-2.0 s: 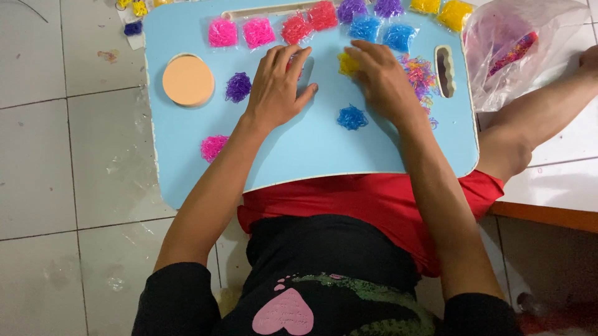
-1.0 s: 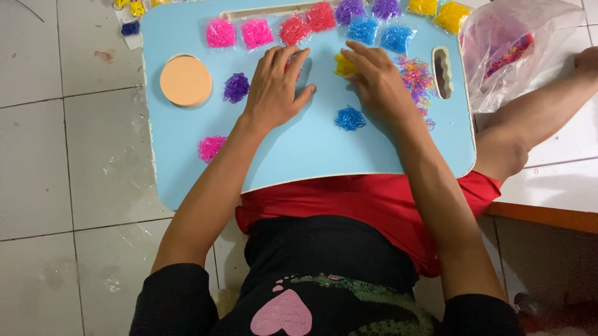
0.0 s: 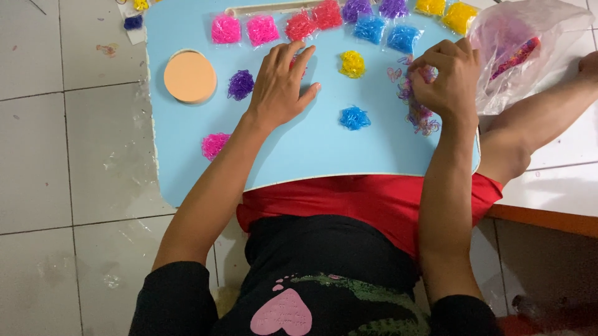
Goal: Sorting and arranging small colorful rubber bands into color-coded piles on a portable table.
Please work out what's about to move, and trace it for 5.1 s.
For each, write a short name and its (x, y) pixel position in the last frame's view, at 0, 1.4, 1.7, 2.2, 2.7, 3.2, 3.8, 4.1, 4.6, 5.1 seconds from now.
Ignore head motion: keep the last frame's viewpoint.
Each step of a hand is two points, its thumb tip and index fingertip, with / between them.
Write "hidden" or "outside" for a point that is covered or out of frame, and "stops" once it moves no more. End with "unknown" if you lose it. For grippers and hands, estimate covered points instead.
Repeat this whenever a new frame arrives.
blue rubber band: hidden hidden hidden hidden hidden (384, 86) (371, 84) hidden hidden hidden
right hand: (415, 71)/(412, 68) (410, 71)/(406, 61) (412, 61)/(414, 56) (404, 76)/(404, 70) (411, 70)/(414, 68) (389, 85)/(387, 84) (380, 87)/(376, 84) (342, 125)/(355, 93) (345, 123)/(342, 111) (399, 68)/(402, 55)

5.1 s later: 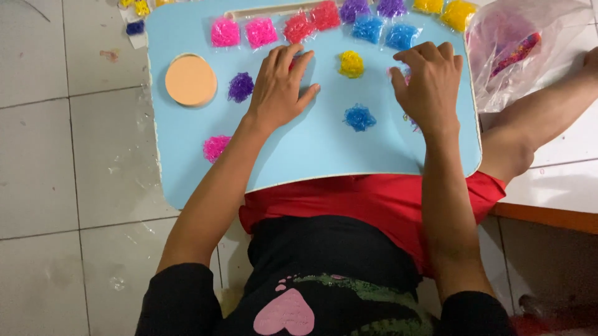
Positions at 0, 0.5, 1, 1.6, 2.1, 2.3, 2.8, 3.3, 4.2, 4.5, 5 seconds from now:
pink rubber band: hidden hidden hidden (382, 63) (339, 92) (343, 96) (229, 117) hidden hidden hidden hidden
left hand: (315, 83)/(309, 53) (314, 86)/(309, 55) (313, 86)/(308, 55) (314, 85)/(308, 54) (336, 99)/(337, 91) (344, 97)/(336, 98) (223, 113)/(223, 117) (217, 142)/(218, 126) (248, 146)/(242, 136) (242, 145)/(240, 142) (245, 144)/(241, 144)
right hand: (395, 69)/(398, 56) (394, 61)/(396, 61) (391, 69)/(395, 69) (383, 63)/(384, 57) (345, 95)/(348, 93) (345, 94)/(345, 94) (370, 79)/(371, 77) (372, 78)/(373, 78) (369, 78)/(370, 79) (428, 50)/(424, 48) (395, 95)/(401, 87)

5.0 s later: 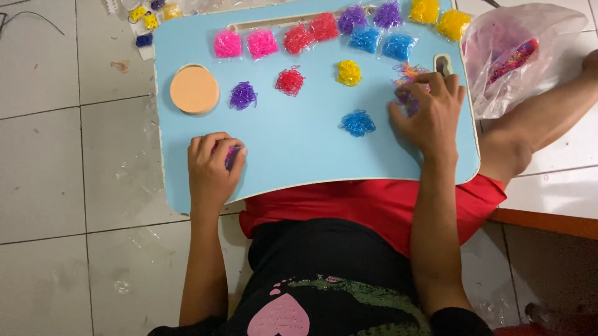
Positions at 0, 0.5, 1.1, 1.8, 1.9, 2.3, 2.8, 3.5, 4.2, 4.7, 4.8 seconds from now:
purple rubber band: hidden hidden hidden (395, 93) (389, 96) (372, 107) (370, 106) (372, 109) (374, 110) (368, 103) (366, 99)
left hand: (245, 148)/(241, 148) (245, 148)/(241, 147) (245, 149)/(240, 148) (251, 147)/(246, 138) (281, 142)/(279, 128) (370, 108)/(371, 99) (368, 102)/(367, 104) (372, 109)/(368, 107) (368, 111)/(373, 108) (363, 103)/(366, 104) (362, 99)/(366, 99)
right hand: (393, 98)/(399, 90) (381, 104)/(388, 97) (396, 105)/(397, 96) (405, 90)/(398, 92) (400, 92)/(391, 94) (381, 106)/(381, 104) (381, 107)/(379, 106) (380, 111)/(380, 109) (380, 110)/(380, 108) (388, 105)/(389, 103) (399, 100)/(397, 98)

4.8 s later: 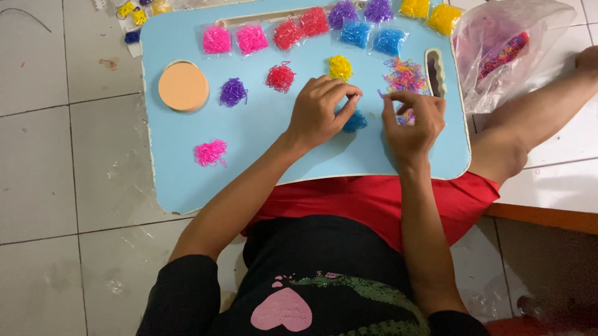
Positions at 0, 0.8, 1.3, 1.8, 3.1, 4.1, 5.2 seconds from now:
left hand: (356, 95)/(360, 94) (226, 84)/(229, 75) (335, 92)/(343, 90) (333, 94)/(342, 93) (337, 93)/(345, 90) (333, 94)/(341, 93) (332, 94)/(341, 92)
right hand: (393, 95)/(391, 94) (410, 95)/(414, 89) (426, 98)/(419, 94) (431, 58)/(430, 53) (432, 80)/(418, 73) (398, 85)/(396, 76) (395, 80)/(396, 75)

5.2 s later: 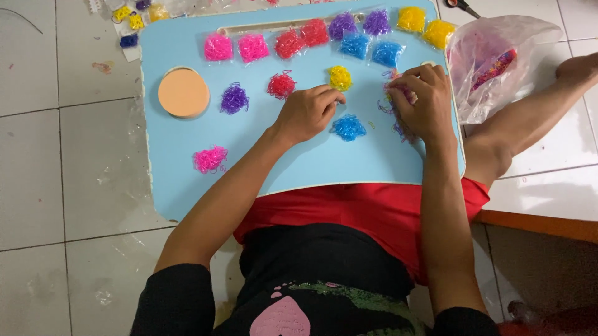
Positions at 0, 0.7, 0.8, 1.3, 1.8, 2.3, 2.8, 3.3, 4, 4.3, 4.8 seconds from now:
red rubber band: (388, 88) (350, 100) (347, 95) (295, 79) (283, 76) hidden hidden hidden hidden hidden hidden
yellow rubber band: (371, 125) (371, 125) (371, 125) (371, 125) (371, 125) (370, 120) (340, 69) hidden hidden hidden hidden
left hand: (331, 103)/(340, 100) (345, 102)/(348, 96) (345, 100)/(345, 96) (288, 72)/(292, 77) (275, 71)/(279, 72) (299, 75)/(308, 73) (309, 78)/(310, 79) stops
right hand: (391, 90)/(392, 86) (354, 96)/(353, 99) (364, 90)/(362, 90) (395, 83)/(399, 76) (381, 110)/(377, 103) (373, 116)/(373, 115) (343, 66)/(346, 66) (333, 100)/(326, 64) (334, 87)/(330, 63) (352, 92)/(343, 62) (342, 79)/(337, 58)

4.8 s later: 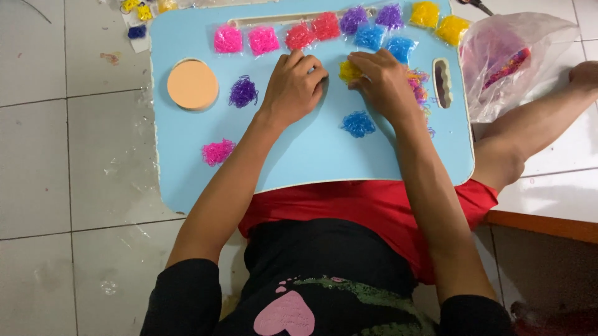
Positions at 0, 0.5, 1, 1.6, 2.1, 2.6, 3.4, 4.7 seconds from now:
left hand: (320, 76)/(323, 76) (324, 78)/(327, 74) (372, 122)/(378, 103) (373, 134)/(376, 129) (370, 133)/(374, 129) (369, 132)/(376, 126) (369, 148)/(381, 88) (366, 131)/(371, 127)
right hand: (354, 75)/(351, 53) (372, 65)/(355, 49) (422, 80)/(417, 75) (455, 98)/(447, 94) (448, 115)/(449, 105) (439, 111)/(437, 104) (391, 117)/(386, 117) (456, 120)/(455, 116)

